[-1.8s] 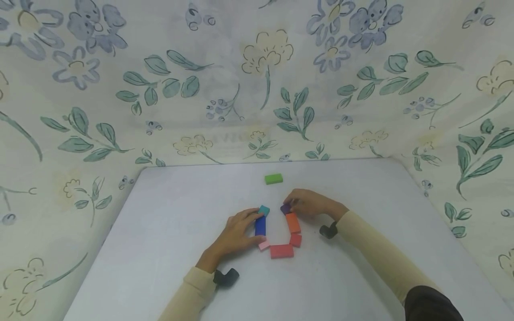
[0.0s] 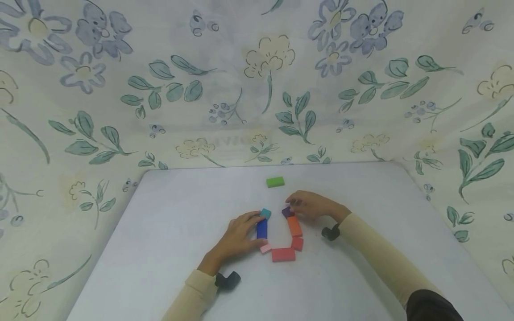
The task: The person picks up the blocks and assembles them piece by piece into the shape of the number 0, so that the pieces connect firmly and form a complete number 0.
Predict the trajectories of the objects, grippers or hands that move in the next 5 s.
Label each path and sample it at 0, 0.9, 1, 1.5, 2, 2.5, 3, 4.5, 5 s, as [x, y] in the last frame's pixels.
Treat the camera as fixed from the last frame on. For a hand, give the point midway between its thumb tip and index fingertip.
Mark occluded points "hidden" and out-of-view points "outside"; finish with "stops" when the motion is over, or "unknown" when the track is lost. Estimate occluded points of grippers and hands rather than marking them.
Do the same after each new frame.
green rectangular block: [275, 182] [275, 182] [275, 182] [275, 183] [275, 183] [273, 183] [271, 187] [271, 204] [272, 205]
right hand: [275, 206] [267, 179] [266, 180] [266, 182] [261, 182] [260, 182] [258, 188] [258, 205] [259, 202]

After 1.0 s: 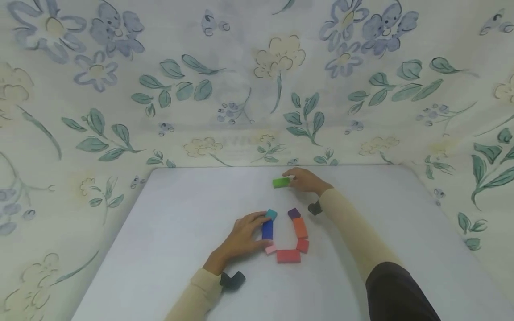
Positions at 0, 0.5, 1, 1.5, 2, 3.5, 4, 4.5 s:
green rectangular block: [282, 183] [281, 184] [281, 184] [280, 183] [278, 188] [278, 204] stops
right hand: [273, 180] [272, 182] [267, 183] [266, 182] [265, 188] [264, 205] stops

